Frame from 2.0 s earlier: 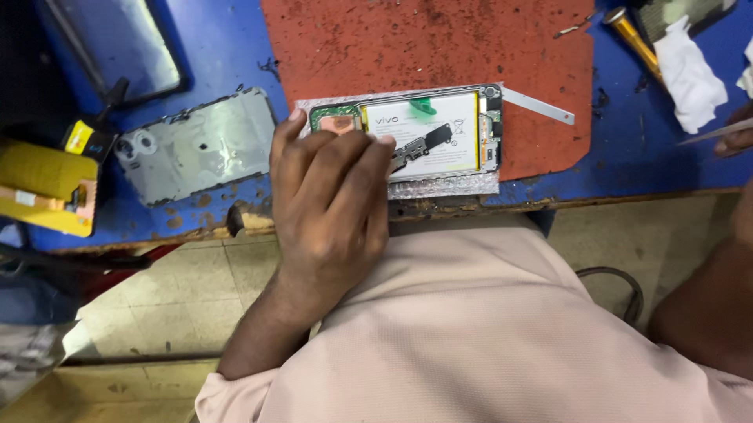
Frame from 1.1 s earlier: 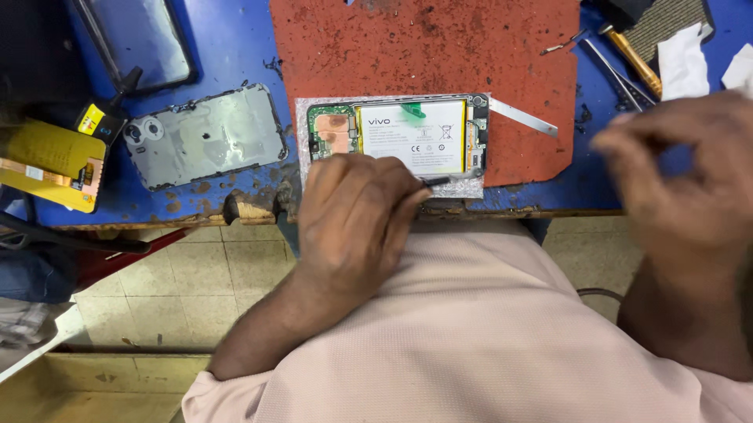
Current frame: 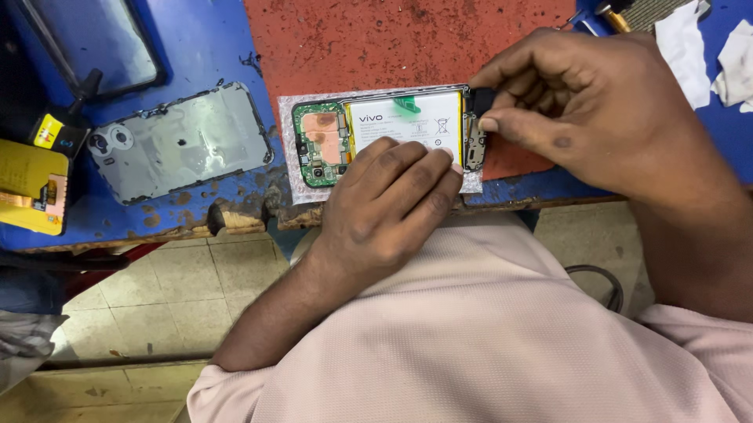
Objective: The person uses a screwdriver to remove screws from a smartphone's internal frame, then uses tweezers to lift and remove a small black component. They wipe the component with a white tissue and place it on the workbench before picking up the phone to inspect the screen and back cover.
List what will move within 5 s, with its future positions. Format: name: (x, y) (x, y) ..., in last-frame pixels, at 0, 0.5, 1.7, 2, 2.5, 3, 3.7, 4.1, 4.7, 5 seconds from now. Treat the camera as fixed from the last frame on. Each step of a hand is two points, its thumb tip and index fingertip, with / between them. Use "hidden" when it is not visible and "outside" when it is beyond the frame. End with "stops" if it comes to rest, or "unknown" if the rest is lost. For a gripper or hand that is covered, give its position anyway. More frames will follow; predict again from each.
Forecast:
opened Vivo smartphone: (388, 136) (388, 132) (375, 121) (372, 135) (356, 177) (356, 177) (356, 177) (356, 177) (355, 149) (363, 149)
small black speaker module: (476, 129) (470, 122) (458, 133) stops
gold screwdriver: (616, 22) (616, 22) (616, 22) (612, 8) outside outside (558, 58) (529, 126) (502, 132) (495, 133)
left hand: (451, 186)/(453, 169) (453, 194)/(463, 162) (435, 173)/(453, 155) (426, 184)/(440, 170) (314, 148)/(325, 131) (335, 143)/(316, 136) (414, 141)/(396, 129) (421, 139)/(403, 129) (440, 196)/(443, 167) (445, 189)/(451, 164)
right hand: (492, 116)/(483, 86) (471, 125)/(473, 81) (511, 95)/(512, 64) (648, 53)/(657, 32) outside outside (527, 79)/(571, 31) (501, 123)/(556, 89) (495, 128)/(521, 115) (481, 131)/(501, 118)

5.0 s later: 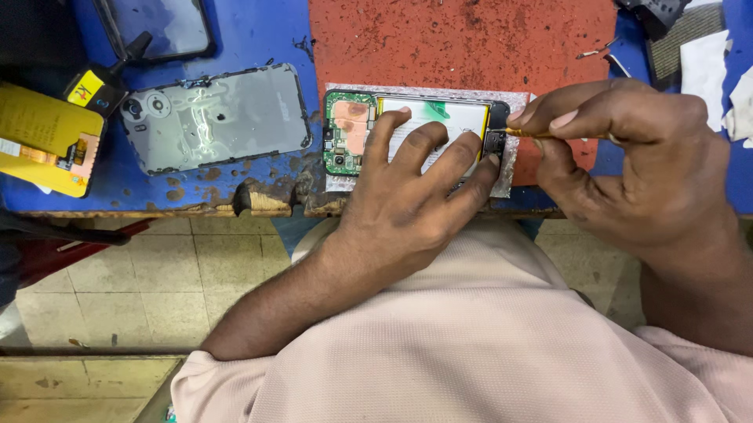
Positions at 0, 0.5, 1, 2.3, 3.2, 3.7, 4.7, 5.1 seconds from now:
opened Vivo smartphone: (415, 136) (418, 136) (419, 138) (415, 138) (468, 155) (468, 155) (413, 132) (413, 132)
gold screwdriver: (553, 134) (544, 132) (546, 133) (597, 12) (629, 55) (630, 128) (568, 159) (556, 151)
left hand: (477, 189)/(487, 165) (475, 188)/(488, 161) (478, 190)/(486, 166) (483, 188)/(485, 168) (476, 152)/(468, 118) (484, 149)/(473, 136) (468, 180)/(462, 148) (469, 180)/(460, 150)
right hand: (531, 134)/(562, 121) (534, 130)/(569, 122) (530, 143)/(545, 122) (535, 70)/(559, 55) (583, 75)/(607, 47) (568, 127)/(585, 106) (523, 155)/(561, 162) (510, 159)/(548, 148)

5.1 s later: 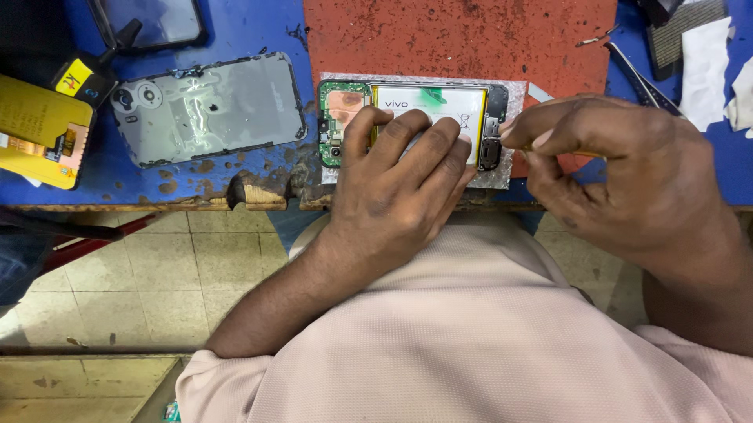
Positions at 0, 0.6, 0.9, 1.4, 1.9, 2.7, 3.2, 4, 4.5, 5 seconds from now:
opened Vivo smartphone: (413, 122) (413, 123) (412, 122) (413, 121) (414, 123) (429, 120) (429, 120) (411, 110) (412, 114) (410, 120)
gold screwdriver: (562, 140) (542, 127) (504, 141) hidden hidden (620, 120) stops
white tissue: (705, 71) (705, 71) (705, 71) (705, 71) (705, 71) (685, 64) (657, 152) (496, 138) (499, 140) (498, 107)
left hand: (470, 171)/(462, 140) (469, 192)/(492, 150) (472, 189)/(486, 152) (469, 183)/(488, 146) (476, 185)/(482, 150) (404, 156)/(438, 133) (424, 150)/(434, 104) (444, 159)/(441, 96) (446, 159)/(441, 98) (440, 161)/(438, 101)
right hand: (513, 149)/(554, 137) (508, 143)/(555, 111) (501, 151)/(542, 134) (504, 150)/(510, 113) (503, 154)/(518, 118) (660, 108)/(674, 111) (661, 140)/(662, 139) (459, 200)/(468, 127) (463, 200)/(474, 127) (454, 161)/(470, 83)

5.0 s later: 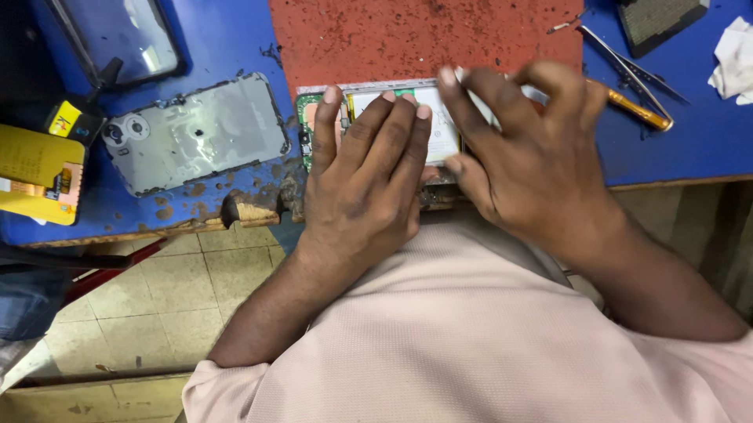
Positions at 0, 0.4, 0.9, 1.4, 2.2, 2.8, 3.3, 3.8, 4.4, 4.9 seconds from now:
opened Vivo smartphone: (392, 128) (391, 125) (390, 125) (402, 119) (419, 123) (416, 124) (413, 151) (477, 165) (476, 179) (450, 220)
small black speaker module: (474, 112) (474, 112) (474, 112) (474, 112) (474, 112) (474, 112) (475, 155) (495, 182) (483, 189) hidden
white tissue: (480, 106) (488, 142) (488, 164) (514, 137) (554, 144) (544, 178) (612, 159) (681, 174) (738, 217) outside
left hand: (429, 165)/(419, 106) (427, 163)/(418, 105) (431, 158)/(416, 107) (433, 157)/(427, 105) (439, 164)/(433, 116) (438, 165)/(428, 113) (423, 190)/(447, 137) (452, 174)/(498, 144) (439, 153)/(507, 158) (470, 211)/(487, 185)
right hand: (443, 163)/(450, 84) (449, 200)/(455, 128) (480, 184)/(472, 174) (477, 159)/(491, 145) (499, 174)/(499, 144) (495, 199)/(502, 182) (544, 164)/(542, 155) (575, 165)/(580, 153) (597, 156)/(604, 150) (672, 92)/(688, 80)

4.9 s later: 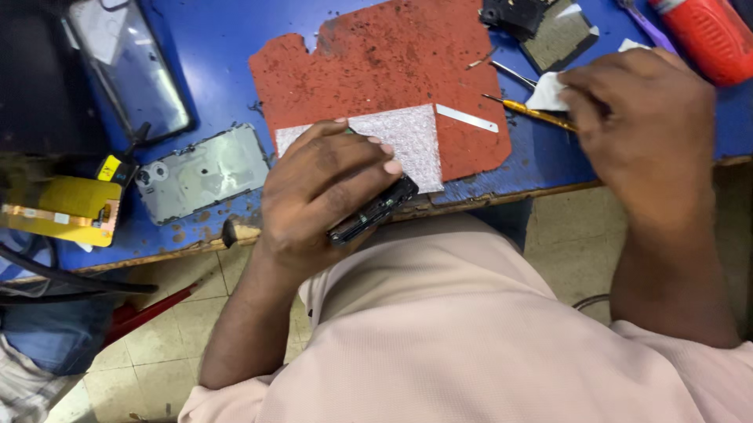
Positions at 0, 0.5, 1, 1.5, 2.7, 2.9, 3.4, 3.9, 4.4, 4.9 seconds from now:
opened Vivo smartphone: (365, 197) (357, 194) (361, 209) (366, 206) (358, 217) (354, 217) (355, 209) (366, 205) (357, 209) (349, 215)
metal tweezers: (515, 75) (515, 75) (515, 136) (515, 244) (483, 244) (480, 218) (494, 243) (480, 286) (468, 272) (470, 226)
white tissue: (548, 93) (574, 39) (497, 53) stops
left hand: (396, 198)/(390, 168) (396, 184)/(395, 153) (389, 203)/(394, 170) (382, 202)/(388, 173) (380, 205)/(389, 183) (376, 206)/(385, 184) (376, 209)/(381, 181) (383, 203)/(389, 175) (381, 206)/(387, 178) (379, 214)/(381, 183)
right hand: (572, 92)/(576, 79) (582, 78)/(583, 57) (590, 57)/(607, 45) (454, 242)/(474, 225) (400, 234)/(415, 226) (415, 228)/(429, 218) (424, 228)/(434, 221) (409, 268)/(393, 247) (393, 246)/(380, 247) (431, 235)/(429, 221)

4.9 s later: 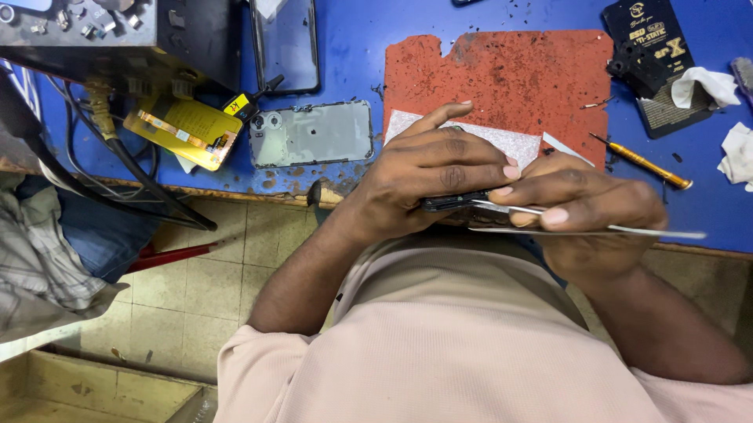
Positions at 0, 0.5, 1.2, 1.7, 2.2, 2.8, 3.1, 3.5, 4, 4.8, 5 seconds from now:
opened Vivo smartphone: (461, 199) (411, 94) (491, 189) (487, 163) (459, 109) (446, 100) (513, 103) (506, 93) (501, 92) (485, 96) (467, 84)
small black speaker module: hidden hidden hidden (464, 248) (486, 190) hidden hidden hidden hidden hidden hidden
metal tweezers: (588, 227) (571, 96) (565, 103) stops
left hand: (484, 206)/(510, 177) (413, 92)/(422, 53) (513, 208)/(544, 160) (443, 168)/(474, 153) (466, 145)/(469, 121) (468, 137)/(466, 111) (501, 166)/(458, 70) (487, 136)/(499, 111) (496, 128)/(507, 124) (494, 149)/(490, 140) (485, 134)/(482, 127)
right hand: (541, 231)/(551, 216) (597, 128)/(597, 112) (492, 171)/(505, 147) (488, 211)/(479, 210) (528, 179)/(526, 133) (435, 212)/(481, 128) (505, 139)/(531, 102) (509, 144)/(550, 67) (511, 153)/(551, 76) (522, 159)/(559, 77) (558, 161)/(579, 103)

